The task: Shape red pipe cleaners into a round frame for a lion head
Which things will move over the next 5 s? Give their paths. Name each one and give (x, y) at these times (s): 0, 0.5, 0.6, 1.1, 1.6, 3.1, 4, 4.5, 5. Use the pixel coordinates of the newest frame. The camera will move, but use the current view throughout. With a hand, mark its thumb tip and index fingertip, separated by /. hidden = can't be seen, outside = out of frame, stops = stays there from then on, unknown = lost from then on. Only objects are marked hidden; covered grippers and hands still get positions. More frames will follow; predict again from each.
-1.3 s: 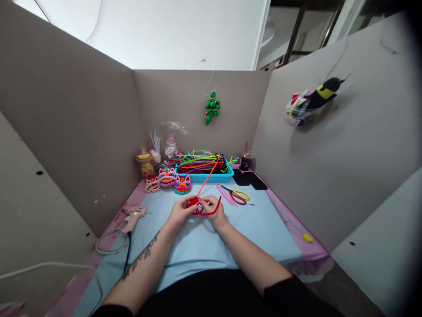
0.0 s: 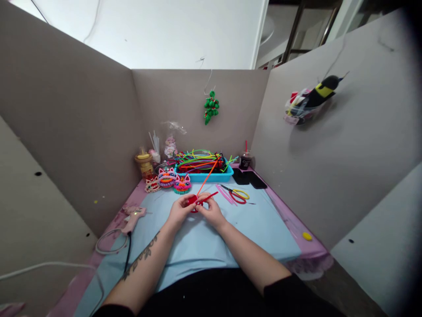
red pipe cleaner frame: (194, 203) (198, 204) (197, 203) (199, 203) (197, 203) (196, 205) (193, 199) (193, 204) (186, 197)
left hand: (197, 204)/(195, 196) (200, 206)/(198, 197) (199, 206)/(197, 196) (198, 205)/(197, 195) (196, 202)/(193, 196) (195, 201)/(196, 197) (191, 199)/(191, 195) (191, 199)/(192, 197) (183, 196)/(181, 191)
right hand: (197, 206)/(197, 202) (206, 195)/(205, 195) (203, 198)/(202, 198) (202, 198)/(201, 203) (198, 202)/(200, 204) (197, 204)/(200, 204) (191, 244)/(191, 235) unknown

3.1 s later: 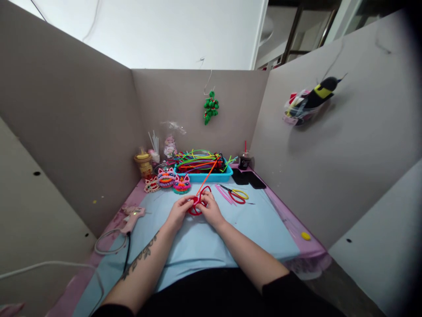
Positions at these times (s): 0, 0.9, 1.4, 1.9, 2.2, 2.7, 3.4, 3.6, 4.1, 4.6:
red pipe cleaner frame: (195, 204) (193, 198) (192, 204) (185, 197) (193, 201) (197, 195) (193, 197) (195, 198) (197, 200) (198, 196)
left hand: (194, 201)/(195, 197) (191, 198)/(191, 194) (191, 199)/(191, 196) (182, 195)/(180, 190) (191, 199)/(188, 191) (194, 202)/(188, 193) (193, 200)/(186, 195) (195, 202)/(188, 195) (196, 203)/(190, 195) (198, 203)/(193, 192)
right hand: (197, 204)/(199, 204) (190, 244)/(191, 235) unknown

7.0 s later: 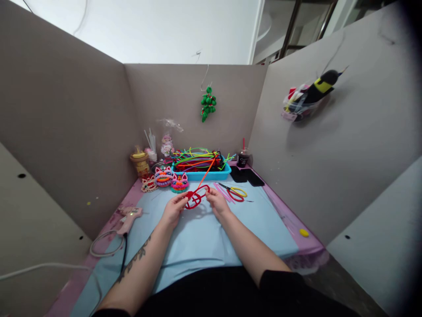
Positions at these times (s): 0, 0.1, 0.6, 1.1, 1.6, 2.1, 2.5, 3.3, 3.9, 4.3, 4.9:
red pipe cleaner frame: (193, 200) (194, 200) (194, 200) (193, 199) (192, 198) (192, 197) (192, 198) (191, 194) (186, 193) (189, 195) (191, 195)
right hand: (205, 192)/(205, 194) (203, 194)/(203, 195) (196, 204)/(198, 202) (196, 205)/(195, 204) (200, 197)/(201, 200) (200, 198)/(200, 197) (199, 198)/(199, 199) (184, 216)/(181, 213) (177, 241)/(178, 244) (196, 199)/(194, 201) (197, 199)/(195, 201)

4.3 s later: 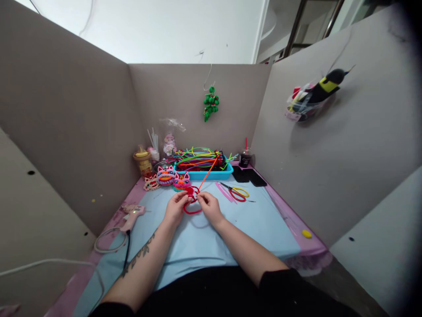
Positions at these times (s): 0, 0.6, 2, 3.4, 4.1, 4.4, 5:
left hand: (189, 196)/(187, 193) (193, 199)/(191, 195) (192, 199)/(190, 196) (195, 200)/(193, 199) (192, 198)/(190, 194) stops
right hand: (198, 198)/(196, 200) (199, 198)/(197, 200) (197, 201)/(195, 203) (197, 199)/(197, 202) (196, 207)/(189, 205) (196, 203)/(193, 204) (200, 196)/(201, 194)

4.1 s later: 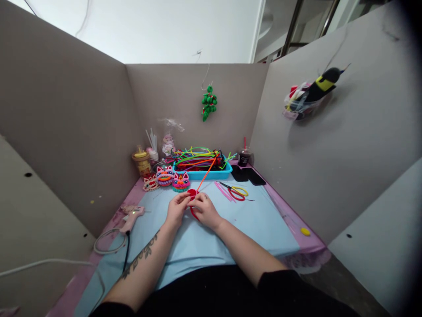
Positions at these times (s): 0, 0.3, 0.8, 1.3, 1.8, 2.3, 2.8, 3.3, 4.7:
right hand: (195, 207)/(188, 204) (195, 203)/(193, 203) (199, 196)/(201, 194) (199, 195)/(200, 200) (201, 195)/(202, 197) (200, 195)/(201, 197) (202, 192)/(203, 197) (199, 194)/(200, 199) (207, 192)/(207, 192)

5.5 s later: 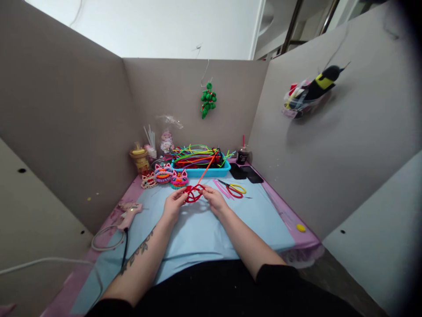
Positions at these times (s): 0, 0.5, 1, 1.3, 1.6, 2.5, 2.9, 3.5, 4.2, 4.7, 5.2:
right hand: (201, 191)/(200, 192) (199, 195)/(196, 194) (198, 194)/(196, 191) (201, 194)/(200, 194) (200, 194)/(201, 193) (191, 204)/(191, 198) (191, 203)/(188, 203) (193, 203)/(189, 200) (199, 195)/(197, 196) (198, 196)/(195, 196) (196, 197)/(192, 196)

